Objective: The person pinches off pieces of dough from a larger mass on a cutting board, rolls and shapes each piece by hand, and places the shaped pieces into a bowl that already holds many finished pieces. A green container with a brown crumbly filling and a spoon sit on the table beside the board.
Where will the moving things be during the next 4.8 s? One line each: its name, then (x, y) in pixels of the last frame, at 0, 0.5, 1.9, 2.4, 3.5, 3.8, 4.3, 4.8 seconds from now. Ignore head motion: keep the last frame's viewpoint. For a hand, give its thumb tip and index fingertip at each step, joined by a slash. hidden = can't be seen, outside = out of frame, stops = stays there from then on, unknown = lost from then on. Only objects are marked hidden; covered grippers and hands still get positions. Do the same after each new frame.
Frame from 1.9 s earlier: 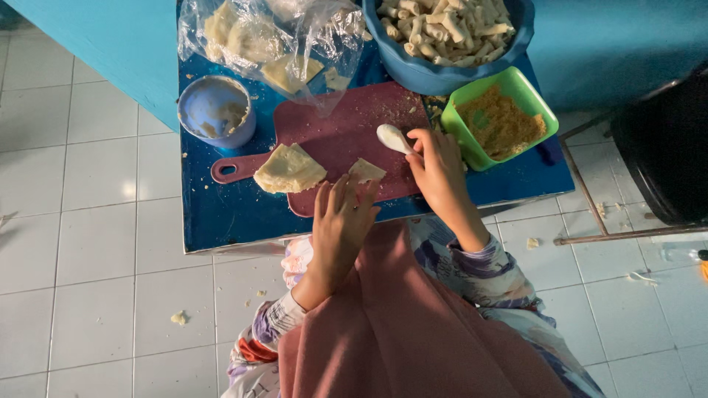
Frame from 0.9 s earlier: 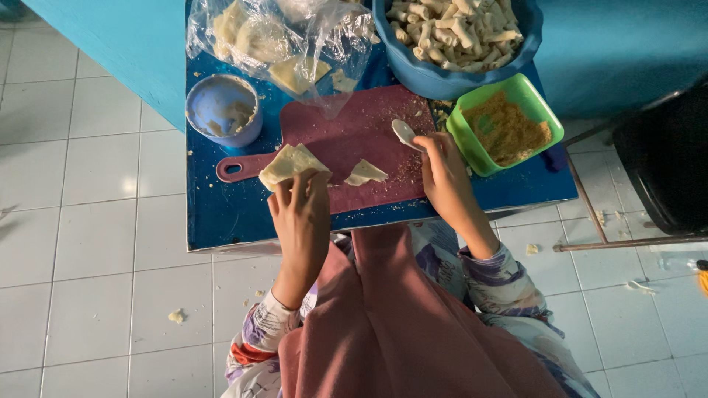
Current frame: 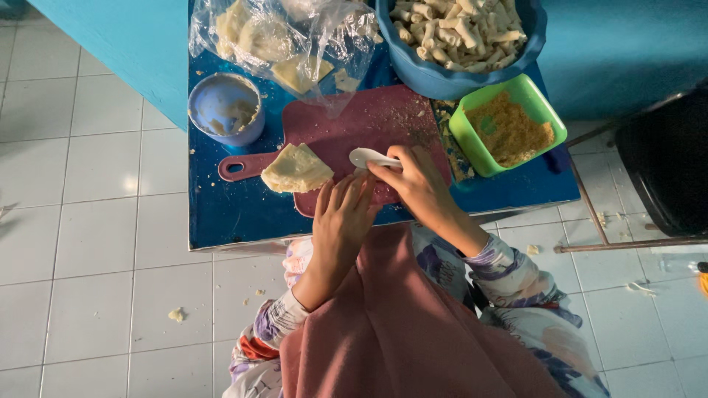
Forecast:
white plastic spoon: (374, 159) (387, 143) (379, 157) (413, 125) (407, 132) stops
left hand: (376, 206)/(369, 173) (376, 203)/(370, 174) (373, 202)/(371, 173) (376, 203)/(370, 176) (347, 195)/(345, 180) (356, 185)/(345, 180) (365, 183)/(352, 181) (372, 182)/(348, 179)
right hand: (389, 178)/(369, 162) (403, 158)/(385, 145) (403, 171)/(375, 159) (424, 146)/(418, 137) (501, 135)/(499, 137) (506, 123)/(508, 126) (368, 176)/(366, 169) (377, 180)/(372, 172)

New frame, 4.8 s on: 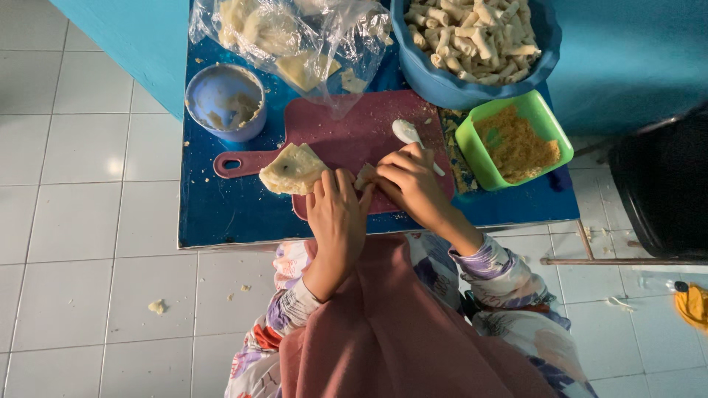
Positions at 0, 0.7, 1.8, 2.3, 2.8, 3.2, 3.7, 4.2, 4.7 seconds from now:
left hand: (370, 186)/(347, 181) (364, 185)/(353, 182) (364, 186)/(354, 182) (355, 198)/(363, 180) (360, 179)/(355, 176) (362, 178)/(354, 178) (362, 175)/(359, 154) (365, 178)/(359, 158) (361, 178)/(358, 162)
right hand: (375, 184)/(371, 175) (388, 183)/(394, 176) (375, 188)/(372, 178) (379, 193)/(371, 183) (373, 189)/(371, 178) (374, 180)/(371, 171) (373, 179)/(372, 171) (371, 179)/(372, 168) (376, 174)/(372, 163)

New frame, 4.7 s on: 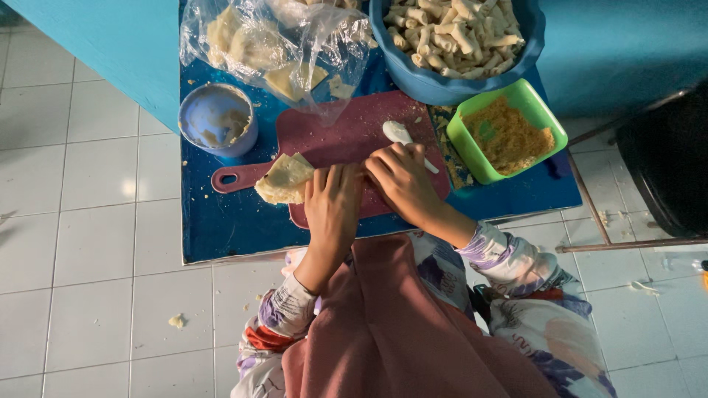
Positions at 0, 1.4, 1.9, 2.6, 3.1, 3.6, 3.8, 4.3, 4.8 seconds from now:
thin dough wrapper: (363, 169) hidden hidden (381, 145) (402, 109) hidden hidden hidden hidden
left hand: (359, 181)/(355, 165) (353, 171)/(349, 162) (353, 172)/(350, 164) (293, 172)/(286, 154) (292, 178)/(280, 160) (288, 182)/(272, 162) (293, 185)/(278, 165) (291, 174)/(288, 171) (232, 171)/(228, 165)
right hand: (374, 176)/(370, 165) (370, 173)/(364, 162) (369, 173)/(362, 163) (398, 150)/(384, 144) (415, 114)/(406, 100) (396, 142)/(399, 135) (377, 178)/(371, 170) (390, 181)/(375, 170) (416, 156)/(412, 133)

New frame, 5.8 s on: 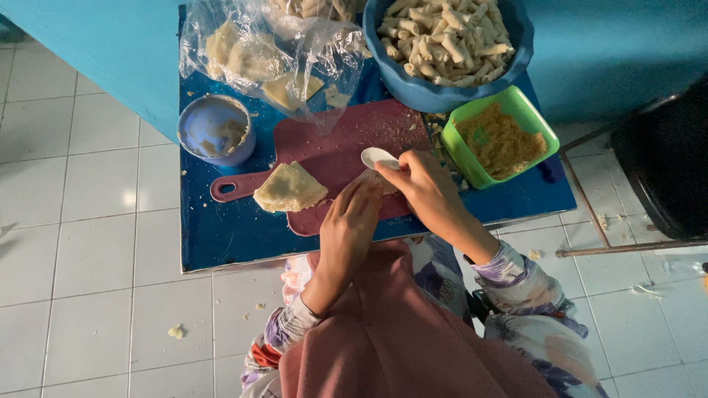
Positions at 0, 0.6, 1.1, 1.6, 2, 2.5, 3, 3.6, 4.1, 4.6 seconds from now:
white plastic spoon: (383, 160) (388, 158) (394, 157) (391, 145) stops
thin dough wrapper: (376, 181) (379, 181) (377, 180) (364, 185) (363, 186) (363, 186) (363, 186) (358, 185) (358, 183) (365, 185)
left hand: (372, 208)/(377, 187) (374, 208)/(378, 185) (373, 206)/(377, 185) (351, 200)/(356, 169) (347, 188)/(337, 178) (345, 194)/(333, 187) (352, 196)/(337, 190) (352, 197)/(340, 194) (358, 195)/(344, 177) (353, 192)/(352, 187)
right hand: (397, 183)/(377, 167) (409, 182)/(386, 167) (404, 176)/(388, 160) (411, 170)/(404, 161) (474, 142)/(473, 131) (472, 154)/(470, 152) (456, 142)/(463, 143) (366, 195)/(360, 183) (368, 183)/(372, 175) (379, 187)/(383, 178)

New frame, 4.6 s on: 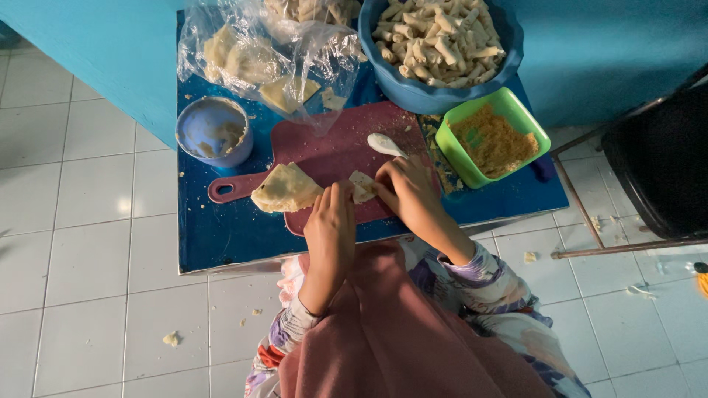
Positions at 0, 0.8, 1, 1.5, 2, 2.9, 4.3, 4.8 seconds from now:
thin dough wrapper: (362, 187) (360, 183) (360, 181) (358, 181) (359, 179) (361, 182) (350, 138) (338, 130)
left hand: (350, 194)/(349, 188) (357, 192)/(349, 188) (358, 194)/(350, 190) (353, 195)/(349, 192) (353, 179)/(352, 177) (350, 200)/(354, 181) (307, 196)/(296, 181) (260, 178)/(260, 175)
right hand: (375, 188)/(380, 180) (371, 192)/(368, 185) (371, 196)/(363, 187) (365, 202)/(363, 190) (365, 184)/(365, 177) (375, 192)/(368, 178) (359, 152)/(358, 146) (328, 203)/(307, 187)

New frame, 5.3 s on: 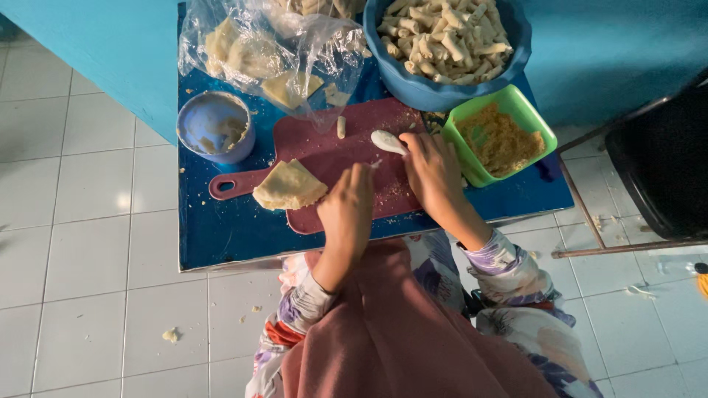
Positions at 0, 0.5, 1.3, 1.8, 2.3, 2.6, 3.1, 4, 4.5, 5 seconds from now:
white plastic spoon: (393, 144) (374, 167) (378, 155) (405, 147) (402, 147) (402, 147) (402, 147) (404, 145) (376, 164) (376, 159)
thin dough wrapper: (374, 166) (376, 183) stops
left hand: (366, 173)/(362, 173) (364, 207)/(366, 184) (362, 205)/(365, 187) (355, 207)/(362, 184) (352, 194)/(340, 187) (358, 193)/(349, 186) (363, 197)/(348, 183) (366, 199)/(354, 181) stops
right hand: (407, 158)/(403, 136) (402, 182)/(381, 168) (396, 175)/(376, 154) (426, 158)/(429, 154) (482, 156)/(475, 150) (482, 151)/(480, 149) (391, 173)/(395, 170) (420, 158)/(417, 140) (403, 178)/(389, 166) (384, 171)/(382, 159)

